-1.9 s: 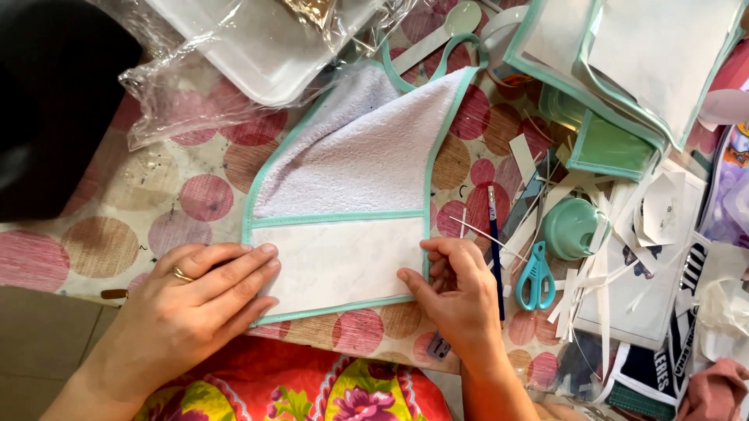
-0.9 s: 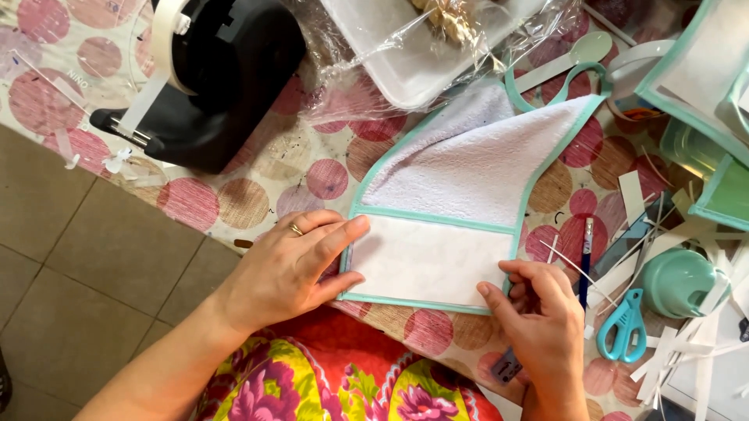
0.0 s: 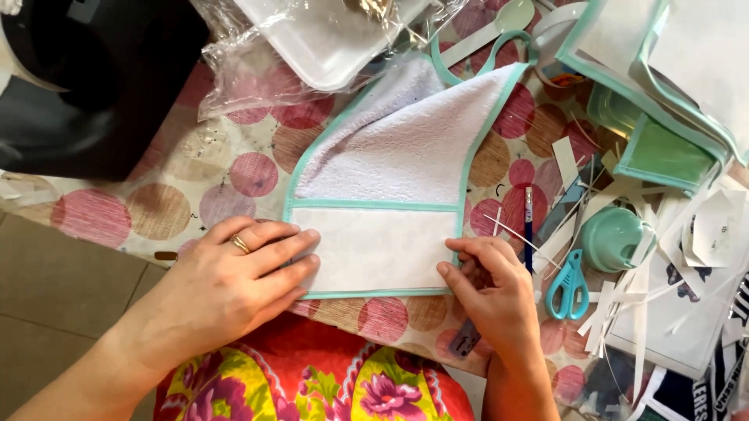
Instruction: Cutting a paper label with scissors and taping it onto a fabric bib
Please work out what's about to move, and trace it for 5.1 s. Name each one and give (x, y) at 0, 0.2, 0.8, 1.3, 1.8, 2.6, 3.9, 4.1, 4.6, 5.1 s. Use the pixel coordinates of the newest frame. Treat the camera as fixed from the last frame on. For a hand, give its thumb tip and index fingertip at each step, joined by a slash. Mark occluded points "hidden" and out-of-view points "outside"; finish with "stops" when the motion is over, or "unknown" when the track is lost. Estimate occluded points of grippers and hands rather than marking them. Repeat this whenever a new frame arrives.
white paper label: (372, 250) (373, 251) (374, 248) (374, 250) (395, 250) (398, 251) (391, 251) (393, 248) (400, 247) (390, 241)
left hand: (307, 281)/(311, 264) (307, 285)/(312, 268) (293, 280)/(309, 269) (308, 287)/(324, 264) (352, 273)/(378, 255) (347, 276)/(374, 261) (350, 270)/(377, 257) (361, 277)/(370, 258) (340, 275)/(391, 270) (353, 284)/(390, 265)
right hand: (443, 266)/(449, 245) (441, 266)/(449, 246) (441, 266)/(449, 245) (445, 264)/(449, 246) (439, 250)/(449, 221) (434, 248)/(448, 219) (433, 251)/(447, 221) (429, 259)/(448, 219) (433, 260)/(448, 217) (433, 261)/(445, 225)

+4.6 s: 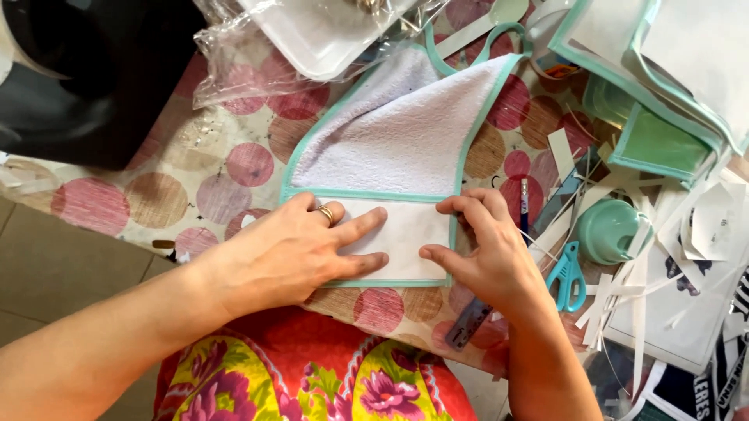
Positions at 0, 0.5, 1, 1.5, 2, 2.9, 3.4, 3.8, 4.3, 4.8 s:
white paper label: (392, 240) (383, 234) (379, 237) (378, 237) (375, 242) (372, 240) (370, 243) (383, 247) (407, 271) (393, 298)
left hand: (332, 268)/(383, 263) (345, 277)/(382, 257) (335, 277)/(356, 261) (334, 278)/(357, 260) (331, 285)/(357, 264) (324, 284)/(356, 264) (334, 290)/(356, 274) (325, 278)/(321, 241) (383, 298)/(389, 252) (386, 307)/(398, 265)
right hand: (425, 253)/(441, 210) (425, 254)/(437, 218) (401, 279)/(402, 254) (402, 276)/(402, 256) (400, 281)/(400, 255) (541, 267)/(538, 262) (411, 284)/(424, 204) (446, 250)/(447, 246) (454, 301)/(447, 290) (442, 346)/(440, 324)

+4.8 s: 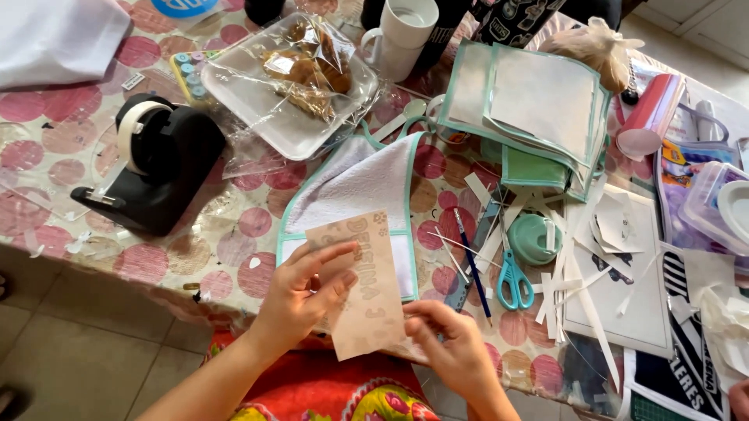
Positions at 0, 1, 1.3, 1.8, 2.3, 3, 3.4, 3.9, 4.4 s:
white paper label: (360, 284) (365, 310) (371, 320) (368, 311) (373, 326) (376, 330) stops
turquoise scissors: (511, 274) (518, 280) (473, 307) (498, 319) (422, 316) stops
left hand: (352, 280)/(355, 248) (359, 302)/(370, 259) (368, 306)/(379, 261) (365, 304)/(376, 257) (370, 312)/(382, 268) (372, 317)/(385, 271) stops
right hand: (407, 325)/(405, 313) (517, 299)/(518, 301) (460, 328)/(456, 320) (472, 334)/(469, 329) (391, 333)/(389, 320) (392, 331)/(393, 327) (392, 331)/(391, 326) (393, 331)/(395, 330) (396, 331)/(403, 335)

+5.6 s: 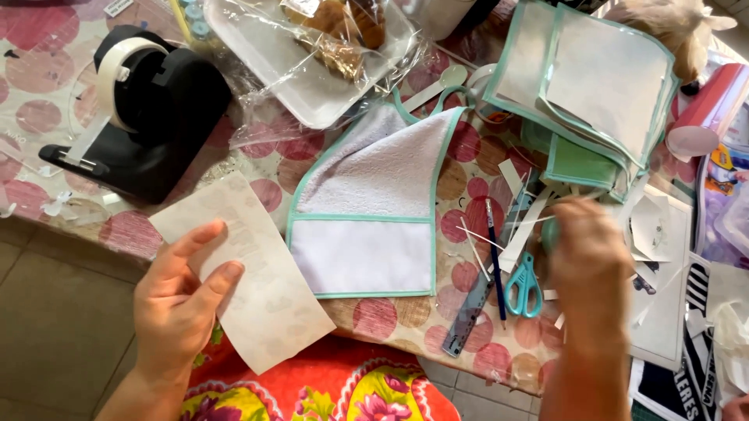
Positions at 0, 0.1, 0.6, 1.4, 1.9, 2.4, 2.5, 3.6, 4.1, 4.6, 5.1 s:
white paper label: (246, 271) (252, 270) (379, 244) (365, 254) (367, 256) (366, 256) (365, 256) (364, 255) (362, 255) stops
left hand: (239, 267)/(217, 226) (245, 268)/(220, 224) (299, 300)/(289, 251) (296, 256)/(300, 246) (299, 259)/(301, 244) (299, 259)/(301, 244) (299, 260)/(301, 244) (299, 258)/(302, 243) (297, 259)/(302, 242) (300, 260)/(306, 241) (301, 261)/(309, 241)
right hand: (565, 236)/(556, 209) (572, 245)/(582, 206) (430, 265)/(434, 235) (425, 277)/(428, 245) (425, 278)/(430, 247) (424, 278)/(428, 244) (424, 278)/(428, 244) (422, 278)/(428, 243) (421, 275)/(426, 242) (423, 262)/(435, 234) (421, 261)/(437, 241)

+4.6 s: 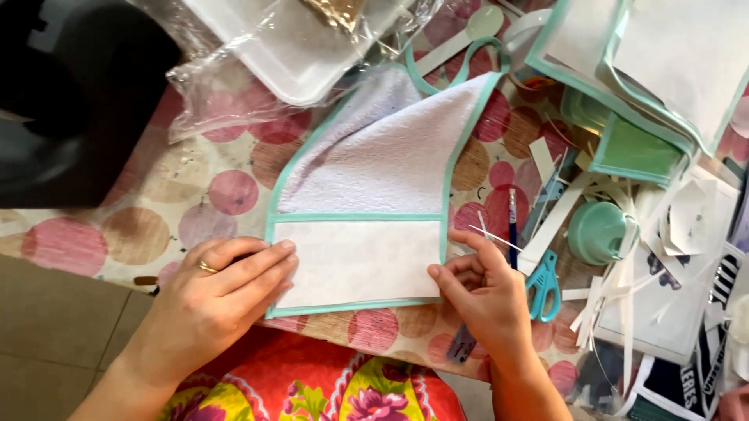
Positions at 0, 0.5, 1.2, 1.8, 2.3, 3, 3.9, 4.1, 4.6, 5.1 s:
white paper label: (358, 263) (365, 261) (366, 264) (366, 268) (363, 269) (360, 268) outside hidden hidden hidden
black tape dispenser: (68, 103) (68, 103) (68, 103) (68, 103) (68, 103) (68, 103) (68, 103) (68, 103) (124, 140) (74, 182)
left hand: (287, 283)/(294, 259) (288, 283)/(298, 259) (288, 282)/(299, 259) (289, 284)/(299, 258) (289, 284)/(298, 259) (289, 282)/(297, 261) (116, 275)/(59, 283) (43, 264)/outside (136, 301)/(59, 233) (1, 265)/outside
right hand: (435, 270)/(450, 237) (432, 269)/(453, 246) (434, 279)/(435, 254) (449, 263)/(452, 248) (449, 261)/(455, 249) (440, 263)/(453, 248) (341, 323)/(338, 287) (147, 309)/(141, 248) (169, 278)/(123, 196) (155, 258)/(126, 214)

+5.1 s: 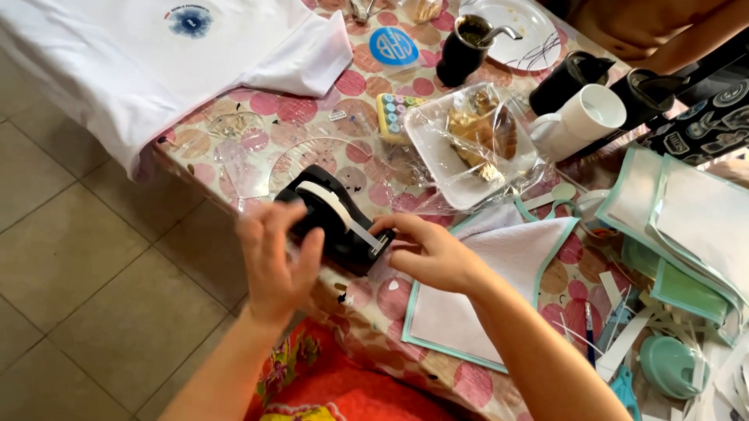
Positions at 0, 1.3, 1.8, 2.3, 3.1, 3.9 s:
white paper label: (456, 325) (476, 319) (470, 331) (467, 329) (450, 324) (450, 324)
small piece of tape: hidden (476, 269) (427, 284) (425, 286) hidden hidden
left hand: (326, 239)/(313, 213) (422, 332)/(433, 318) (429, 324)/(437, 310) (428, 324)/(435, 309) (336, 228)/(336, 199) (340, 228)/(354, 212)
right hand: (386, 256)/(374, 234) (473, 281)/(466, 266) (433, 282)/(436, 284) (435, 288)/(443, 285) (365, 237)/(367, 249) (417, 262)/(418, 270)

